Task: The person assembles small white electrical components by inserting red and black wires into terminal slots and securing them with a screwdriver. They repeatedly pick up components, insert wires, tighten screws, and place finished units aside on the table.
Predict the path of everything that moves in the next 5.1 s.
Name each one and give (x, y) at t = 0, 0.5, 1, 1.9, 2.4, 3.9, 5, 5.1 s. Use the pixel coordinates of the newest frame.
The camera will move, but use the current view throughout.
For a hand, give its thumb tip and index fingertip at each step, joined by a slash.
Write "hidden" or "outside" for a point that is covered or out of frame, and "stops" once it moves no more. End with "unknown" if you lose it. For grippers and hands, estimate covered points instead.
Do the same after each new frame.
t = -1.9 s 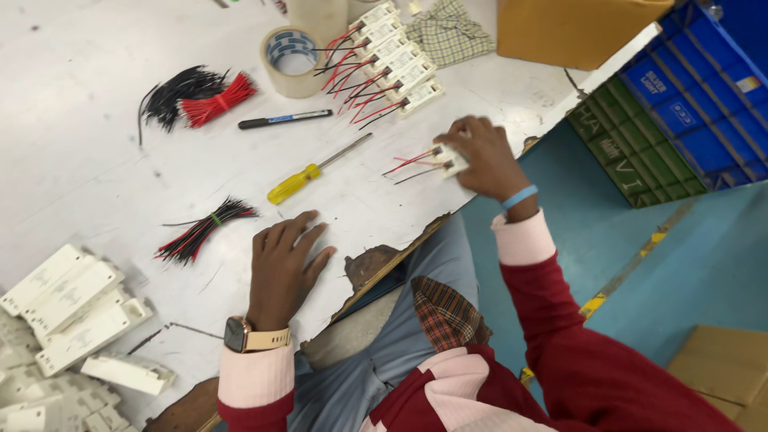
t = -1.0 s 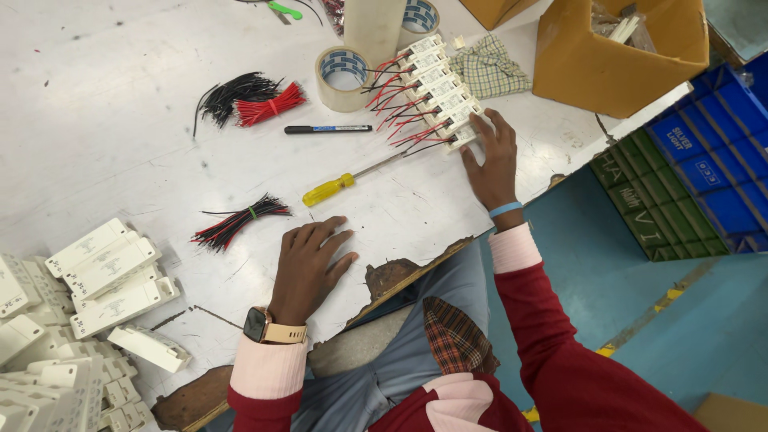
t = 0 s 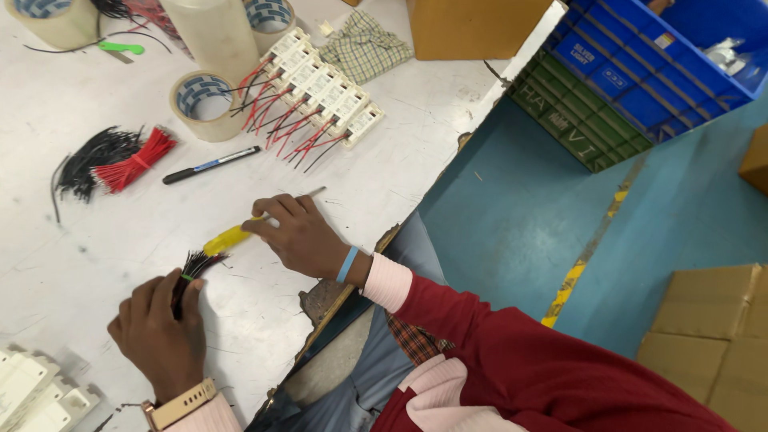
yellow-handled screwdriver: (250, 228) (275, 212) (284, 210) stops
red and black wire bundle with green band: (188, 275) (201, 261) (161, 248) (139, 246) (165, 265) (177, 269) stops
left hand: (199, 285)/(178, 281) (209, 267)/(196, 261) (158, 267)/(148, 257) (139, 273)/(128, 269) (172, 268)/(160, 264) (150, 265)/(152, 267) (150, 277)/(147, 282) (157, 276)/(151, 280)
right hand: (264, 241)/(243, 222) (256, 237)/(243, 209) (175, 244)/(165, 234) (177, 184)/(179, 173) (171, 180)/(176, 176) (177, 245)/(163, 241) (166, 245)/(136, 236) (158, 253)/(140, 236)

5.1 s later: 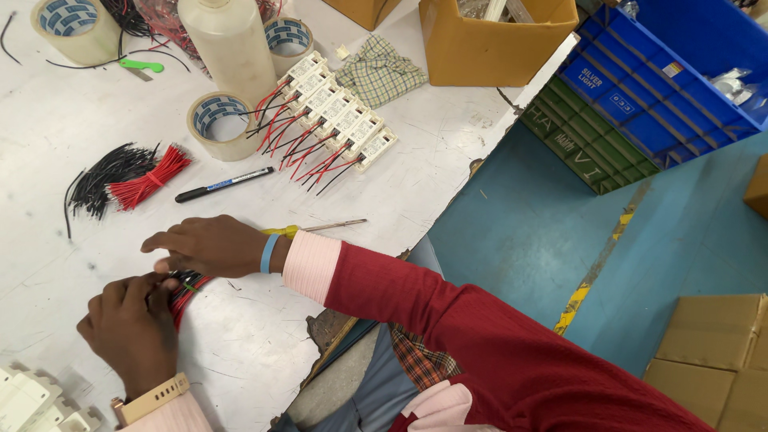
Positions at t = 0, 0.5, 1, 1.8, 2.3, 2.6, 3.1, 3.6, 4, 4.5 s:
red and black wire bundle with green band: (186, 287) (186, 292) (181, 289) (170, 305) (168, 289) (148, 296) (149, 288) (157, 266) (146, 293) (165, 295)
left hand: (164, 292)/(157, 296) (155, 296)/(155, 298) (172, 284)/(159, 277) (116, 306)/(115, 303) (171, 297)/(158, 296) (135, 301)/(137, 302) (159, 293)/(138, 293) (142, 288)/(139, 287) (122, 298)/(123, 301) (186, 298)/(149, 290)
right hand: (168, 271)/(150, 253) (173, 285)/(168, 265) (177, 274)/(166, 253) (192, 300)/(179, 285) (179, 277)/(167, 268) (176, 232)/(181, 244) (160, 257)/(163, 251) (187, 203)/(187, 197) (219, 147)/(222, 144) (179, 247)/(181, 243)

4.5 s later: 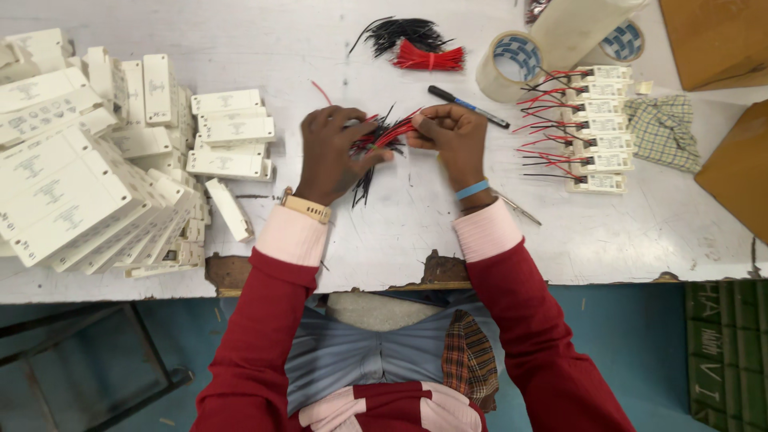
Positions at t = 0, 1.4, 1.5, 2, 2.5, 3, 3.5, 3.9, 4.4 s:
red and black wire bundle with green band: (378, 140) (362, 119) (359, 118) (365, 118) (374, 118) (378, 118) (367, 116) (378, 112) (379, 112)
left hand: (387, 155)/(374, 128) (350, 132)/(347, 128) (350, 127)/(346, 119) (374, 144)/(377, 141) (375, 141)/(378, 131) (368, 146)/(371, 135) (377, 151)/(375, 140) (377, 140)/(372, 137) (382, 140)/(382, 135)
right hand: (417, 118)/(418, 116) (474, 119)/(479, 116) (472, 123)/(478, 117) (408, 149)/(409, 139) (406, 143)/(406, 129) (410, 145)/(410, 127) (402, 147)/(402, 139) stops

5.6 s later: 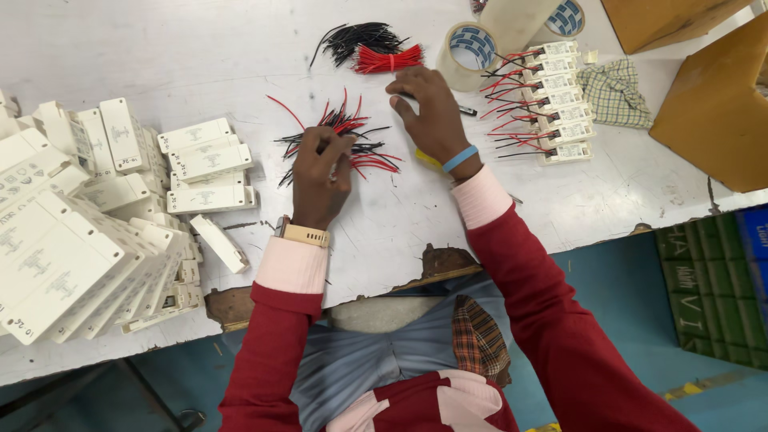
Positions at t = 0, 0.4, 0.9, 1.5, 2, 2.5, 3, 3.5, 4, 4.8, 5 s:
yellow-handled screwdriver: (432, 162) (432, 162) (432, 162) (432, 162) (432, 162) (432, 162) (432, 162) (432, 162) (432, 162) (478, 181) (399, 122)
red and black wire bundle with green band: (332, 134) (312, 145) stops
pair of white components without wires: hidden hidden (198, 171) (408, 165) (415, 214) (409, 205) (398, 209) stops
short black wire: hidden hidden hidden hidden (374, 191) (376, 192) (357, 194) (353, 190) (360, 197) (352, 186) (347, 182)
left hand: (348, 150)/(351, 141) (350, 152)/(344, 151) (350, 153)/(341, 139) (334, 147)/(332, 143) (367, 198)/(363, 194) (375, 198)/(371, 191) (355, 203)/(348, 199) (350, 194)/(344, 194) (354, 204)/(350, 199) (349, 190)/(342, 192) (346, 188)/(339, 190)
right hand: (393, 101)/(390, 90) (395, 113)/(389, 99) (220, 213)/(181, 153) (412, 184)/(412, 131) (414, 238)/(418, 193) (415, 229)/(417, 174) (403, 234)/(404, 182) (407, 235)/(406, 183) (446, 194)/(454, 169) (462, 177)/(462, 179) (398, 144)/(404, 130)

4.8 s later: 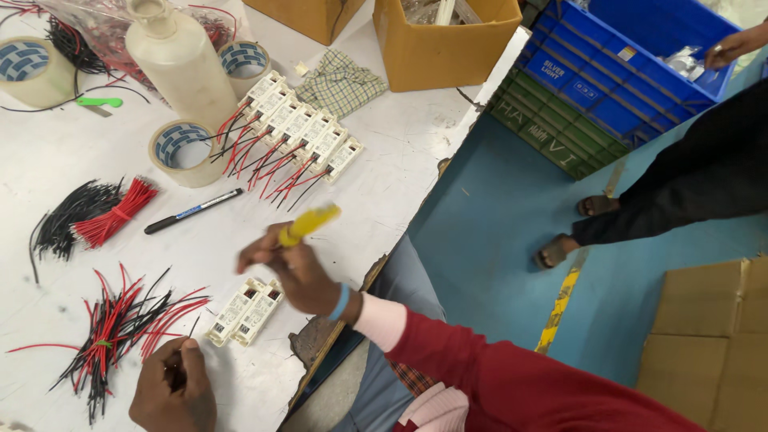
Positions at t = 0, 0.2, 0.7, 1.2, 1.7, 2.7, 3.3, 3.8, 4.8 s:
yellow-handled screwdriver: (289, 236) (180, 247) (184, 244) (199, 239) (200, 234) (183, 221) (238, 257) stops
pair of white components without wires: (245, 312) (245, 312) (233, 319) (217, 319) stops
loose bunch of red and black wires: hidden hidden hidden (379, 160) (379, 160) (379, 160) (379, 160) (376, 146) (380, 124)
short black wire: (191, 334) (182, 335) (176, 332) (170, 329) (167, 347) (156, 344) (199, 319) (194, 318) (193, 312)
left hand: (189, 341)/(186, 347) (184, 343)/(182, 348) (248, 326)/(208, 301) (186, 318)/(171, 309) (177, 326)/(171, 325) (169, 332)/(169, 335) (198, 321)/(195, 323) (190, 321)/(185, 319) (190, 317)/(185, 319)
right hand: (261, 255)/(266, 254) (186, 274)/(180, 258) (186, 265)/(182, 242) (197, 267)/(193, 249) (190, 268)/(193, 244) (219, 246)/(219, 237) (320, 243)/(321, 237) (369, 165)/(393, 108) (380, 133)/(399, 131)

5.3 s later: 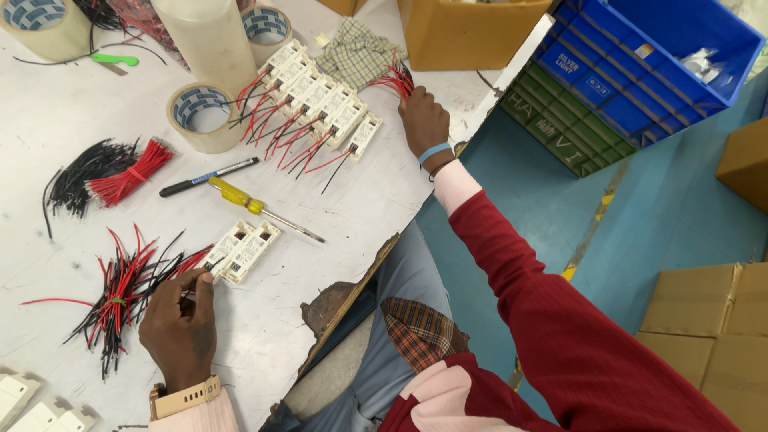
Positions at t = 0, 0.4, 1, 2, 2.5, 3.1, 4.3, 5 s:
loose bunch of red and black wires: (403, 85) (409, 90) (72, 307) (97, 284) (100, 289) (98, 283) (107, 288) (107, 288)
short black wire: (209, 269) (206, 286) (232, 283) hidden hidden hidden hidden hidden
left hand: (205, 277)/(198, 276) (203, 285)/(197, 286) (225, 283)/(220, 284) (178, 277)/(173, 278) (166, 276)/(158, 279) (154, 280)/(149, 279) (159, 301)/(156, 296) (152, 294)/(143, 294)
right hand: (401, 100)/(417, 104) (400, 93)/(404, 88) (100, 304)/(71, 282) (142, 254)/(128, 246) (142, 239)/(139, 235) (152, 255)/(138, 252) (169, 288)/(155, 279) (190, 224)/(178, 218)

